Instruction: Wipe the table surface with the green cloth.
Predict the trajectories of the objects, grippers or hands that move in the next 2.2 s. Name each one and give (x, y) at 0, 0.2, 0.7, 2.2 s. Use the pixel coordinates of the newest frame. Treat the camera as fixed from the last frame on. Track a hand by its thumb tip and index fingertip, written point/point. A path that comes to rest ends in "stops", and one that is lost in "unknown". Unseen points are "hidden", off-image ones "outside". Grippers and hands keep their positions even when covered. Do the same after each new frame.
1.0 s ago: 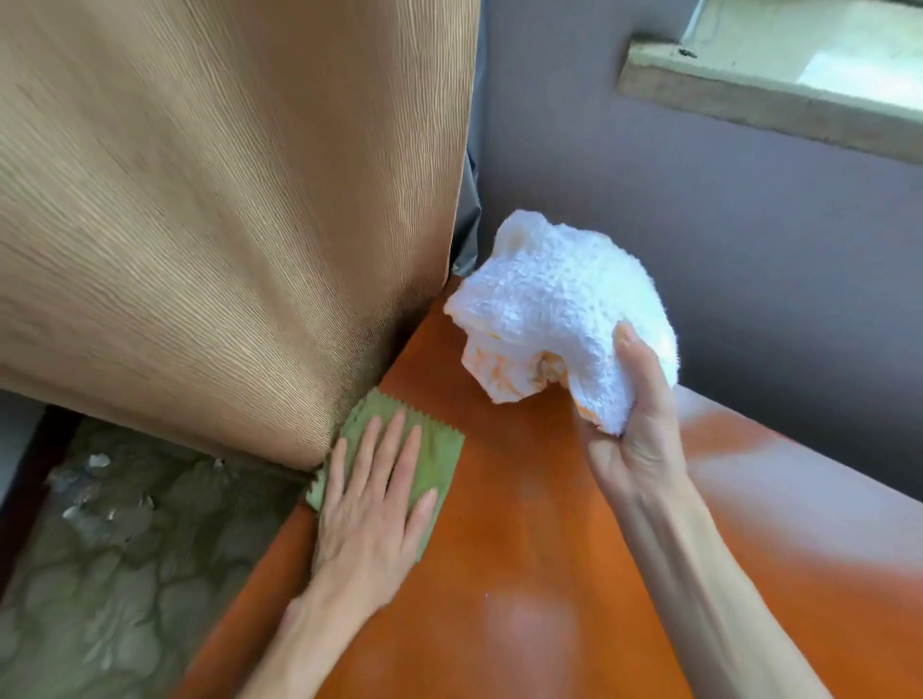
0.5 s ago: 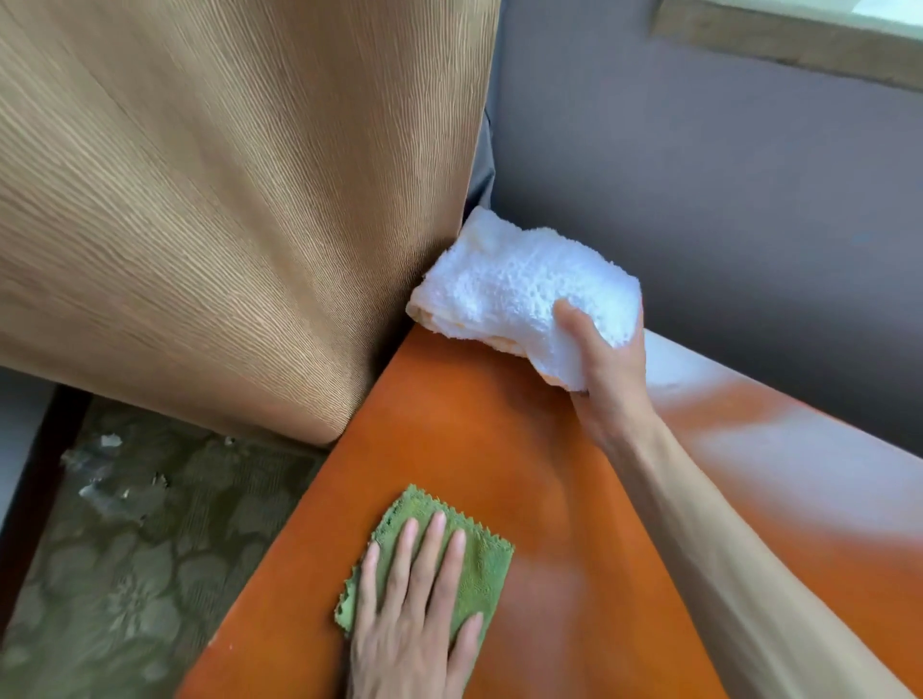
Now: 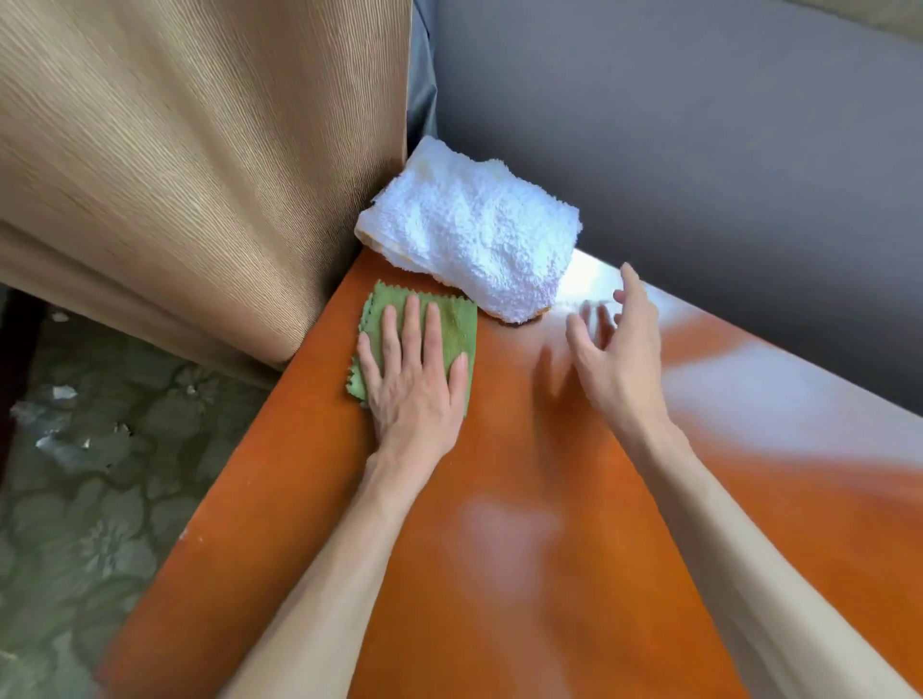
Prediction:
green cloth with zigzag edges: (414, 343) (519, 421) (265, 381) (410, 354)
left hand: (457, 358)/(427, 316) (562, 454)/(544, 393) (256, 388)/(267, 385) (459, 369)/(429, 323)
right hand: (572, 315)/(625, 266) (623, 435)/(640, 386) (593, 480)/(608, 431) (570, 444)/(585, 404)

